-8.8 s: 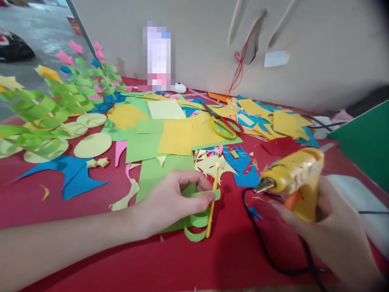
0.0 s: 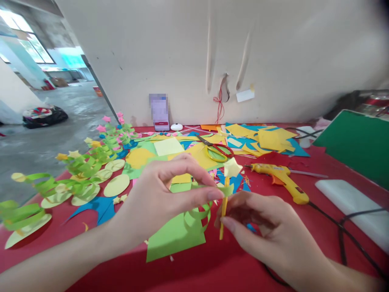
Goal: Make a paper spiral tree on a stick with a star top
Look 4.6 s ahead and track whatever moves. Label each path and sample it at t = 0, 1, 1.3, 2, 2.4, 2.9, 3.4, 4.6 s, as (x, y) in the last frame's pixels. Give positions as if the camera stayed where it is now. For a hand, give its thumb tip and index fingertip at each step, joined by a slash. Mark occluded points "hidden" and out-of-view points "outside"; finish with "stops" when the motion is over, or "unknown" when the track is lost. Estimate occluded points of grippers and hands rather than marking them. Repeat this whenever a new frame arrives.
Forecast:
star-topped yellow stick with green paper spiral: (224, 203) (220, 206) (219, 208) (218, 208) (217, 209) (223, 200) (223, 188) (220, 192)
left hand: (220, 194)/(213, 197) (214, 186)/(208, 191) (219, 194)/(207, 191) (214, 193)/(211, 184) (213, 190)/(210, 182) (215, 185)/(211, 167) (216, 189)/(226, 180) (220, 191)/(230, 200)
right hand: (224, 218)/(221, 224) (224, 223)/(223, 230) (223, 229)/(217, 233) (227, 230)/(220, 235) (227, 230)/(220, 234) (228, 219)/(221, 222) (228, 210)/(228, 213) (225, 213)/(222, 216)

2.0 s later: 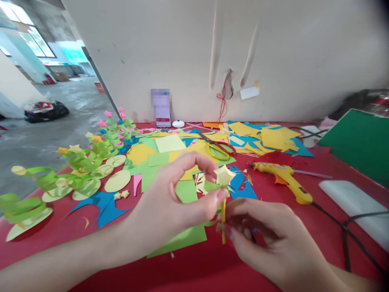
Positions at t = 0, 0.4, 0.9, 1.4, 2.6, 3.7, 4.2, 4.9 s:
star-topped yellow stick with green paper spiral: (222, 207) (221, 207) (228, 199) (228, 186) (224, 190) stops
left hand: (219, 191)/(216, 181) (219, 188)/(215, 180) (221, 183)/(216, 164) (222, 187)/(232, 178) (224, 189)/(235, 199) (220, 188)/(227, 184) (219, 187)/(231, 186) (217, 189)/(228, 192)
right hand: (231, 229)/(223, 234) (231, 229)/(224, 233) (232, 218)/(225, 221) (232, 209)/(232, 212) (229, 211)/(225, 214) (230, 211)/(229, 214) (229, 212)/(227, 214) (228, 212)/(225, 214)

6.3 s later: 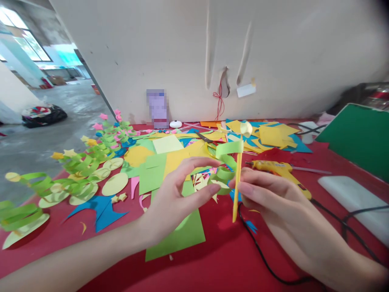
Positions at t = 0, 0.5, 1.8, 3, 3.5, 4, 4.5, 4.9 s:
star-topped yellow stick with green paper spiral: (235, 170) (240, 168) (220, 188) (230, 203) (239, 189) (231, 198) (230, 199) (228, 199)
left hand: (218, 185)/(221, 169) (224, 196)/(223, 194) (219, 188)/(222, 188) (227, 206)/(228, 211) (226, 200)/(219, 191) (229, 207)/(227, 203) (227, 205)/(228, 204) (225, 204)/(226, 203)
right hand: (238, 186)/(234, 183) (243, 176)/(243, 175) (217, 202)/(213, 206) (234, 193)/(237, 191) (246, 174)/(247, 176) (239, 188)/(242, 189) (237, 185)/(235, 189) (235, 182)/(233, 186)

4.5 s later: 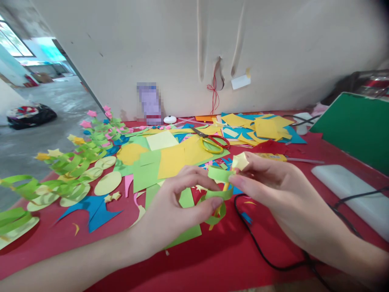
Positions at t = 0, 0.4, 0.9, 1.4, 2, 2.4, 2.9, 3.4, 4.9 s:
star-topped yellow stick with green paper spiral: (222, 193) (221, 193) (220, 193) (221, 193) (222, 191) (220, 193) (223, 190) (214, 184) (219, 193)
left hand: (220, 199)/(221, 198) (218, 198)/(219, 197) (219, 196)/(218, 196) (220, 193)/(218, 197) (224, 201)/(219, 198) (221, 196)/(218, 197) (223, 200)/(218, 203) (214, 193)/(209, 196) (218, 200)/(217, 205)
right hand: (229, 179)/(228, 183) (227, 176)/(226, 179) (227, 179)/(228, 181) (225, 176)/(226, 178) (230, 172)/(229, 177) (226, 177)/(227, 181) (232, 174)/(232, 177) (251, 165)/(248, 156) (267, 159)/(267, 156)

